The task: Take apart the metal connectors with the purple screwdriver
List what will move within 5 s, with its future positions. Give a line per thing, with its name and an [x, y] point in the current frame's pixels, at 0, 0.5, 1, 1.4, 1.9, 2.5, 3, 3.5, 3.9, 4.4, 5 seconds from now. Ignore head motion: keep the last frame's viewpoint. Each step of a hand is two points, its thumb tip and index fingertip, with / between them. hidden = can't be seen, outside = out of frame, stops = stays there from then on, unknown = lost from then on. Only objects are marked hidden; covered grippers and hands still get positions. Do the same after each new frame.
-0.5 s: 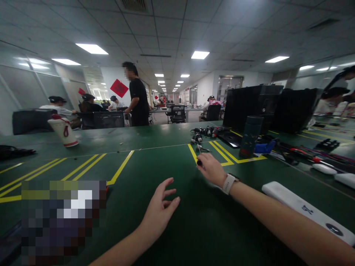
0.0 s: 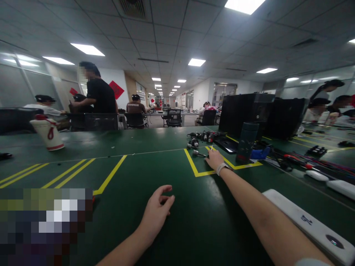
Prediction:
purple screwdriver: [212, 149] [198, 154] [179, 163] [167, 188] [179, 191] [176, 203] [175, 206] [175, 200] stops
round metal connector: [196, 154] [194, 146] [167, 165] [151, 195] [142, 197] [150, 203] stops
left hand: [173, 195]/[172, 187] [172, 195]/[172, 189] [169, 195]/[162, 179] [164, 197]/[162, 177] [160, 192]/[153, 194] [163, 198]/[156, 202] stops
right hand: [206, 156]/[207, 152] [191, 151]/[193, 147] [171, 168]/[173, 161] [156, 203]/[157, 187] [178, 179]/[176, 191] [169, 199]/[171, 206] [169, 201]/[170, 209] [172, 195]/[174, 202] stops

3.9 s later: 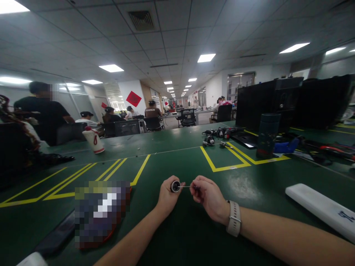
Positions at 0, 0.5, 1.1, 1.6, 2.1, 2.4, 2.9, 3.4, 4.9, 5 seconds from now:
purple screwdriver: [194, 187] [194, 187] [194, 187] [194, 190] [195, 191] [194, 191] [195, 191] [200, 186] [203, 180] [203, 181]
right hand: [193, 183]/[195, 187] [193, 183]/[194, 187] [194, 183]/[195, 188] [192, 186]/[193, 190] [192, 186]/[193, 192] [191, 187]/[193, 192] [190, 186]/[193, 193] [186, 186]/[191, 189] [190, 183]/[190, 184] [190, 182]/[190, 183]

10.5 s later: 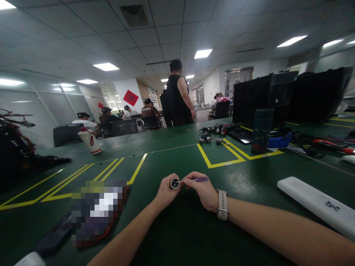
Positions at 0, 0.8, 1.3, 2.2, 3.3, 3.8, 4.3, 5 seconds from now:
purple screwdriver: [197, 180] [195, 179] [197, 178] [197, 180] [198, 178] [201, 172] [201, 171] [195, 177]
round metal connector: [175, 183] [178, 181] [179, 187] [176, 184] [175, 183] [165, 177] [171, 176] [185, 180]
left hand: [184, 185]/[180, 186] [184, 185]/[183, 183] [186, 189]/[186, 192] [184, 187]/[181, 187] [184, 186]/[181, 186] [178, 174]/[174, 178] [170, 166]/[176, 172] [186, 186]/[188, 177]
right hand: [183, 180]/[184, 181] [185, 180]/[184, 184] [186, 181]/[188, 184] [184, 181]/[185, 183] [185, 179]/[186, 180] [195, 169]/[195, 171] [194, 169]/[194, 171] [183, 183]/[186, 178]

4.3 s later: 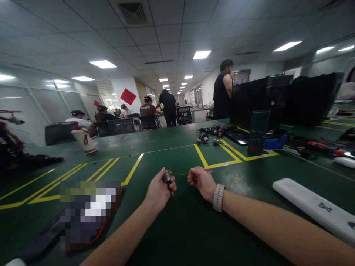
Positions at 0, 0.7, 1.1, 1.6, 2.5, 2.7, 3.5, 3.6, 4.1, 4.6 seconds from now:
purple screwdriver: [197, 172] [192, 178] [193, 175] [212, 158] hidden hidden hidden hidden [184, 179] [212, 188]
round metal connector: [167, 177] [181, 182] [186, 178] [209, 157] [207, 160] stops
round metal connector: [199, 141] [199, 141] [199, 141] [199, 141] [195, 141] [194, 141] [192, 142] [191, 140] [162, 172] [161, 199]
left hand: [166, 167]/[172, 173] [182, 188]/[185, 178] [183, 190]/[186, 175] [189, 196]/[191, 182] [193, 199]/[197, 194] [193, 201]/[197, 195] [193, 202]/[196, 196] [193, 202]/[197, 196] [174, 175]/[170, 168] [173, 202]/[174, 195]
right hand: [191, 170]/[191, 172] [179, 184]/[183, 179] [183, 182]/[187, 175] [207, 158]/[208, 157] unknown

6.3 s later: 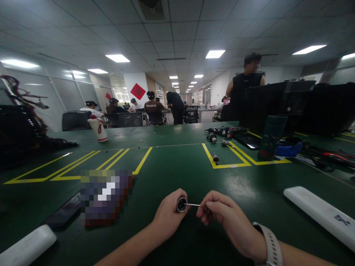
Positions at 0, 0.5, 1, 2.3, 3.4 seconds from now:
purple screwdriver: [204, 206] [207, 212] [207, 211] [208, 186] [208, 187]
round metal connector: [181, 205] [182, 206] [182, 204] [189, 184] [188, 182]
left hand: [188, 206]/[186, 206] [187, 207]/[186, 208] [187, 206]/[186, 206] [196, 187]/[194, 186] [196, 186]/[193, 184]
right hand: [206, 204]/[202, 210] [205, 211]/[201, 220] [205, 211]/[200, 220] [209, 184]/[207, 188] [207, 186]/[203, 191]

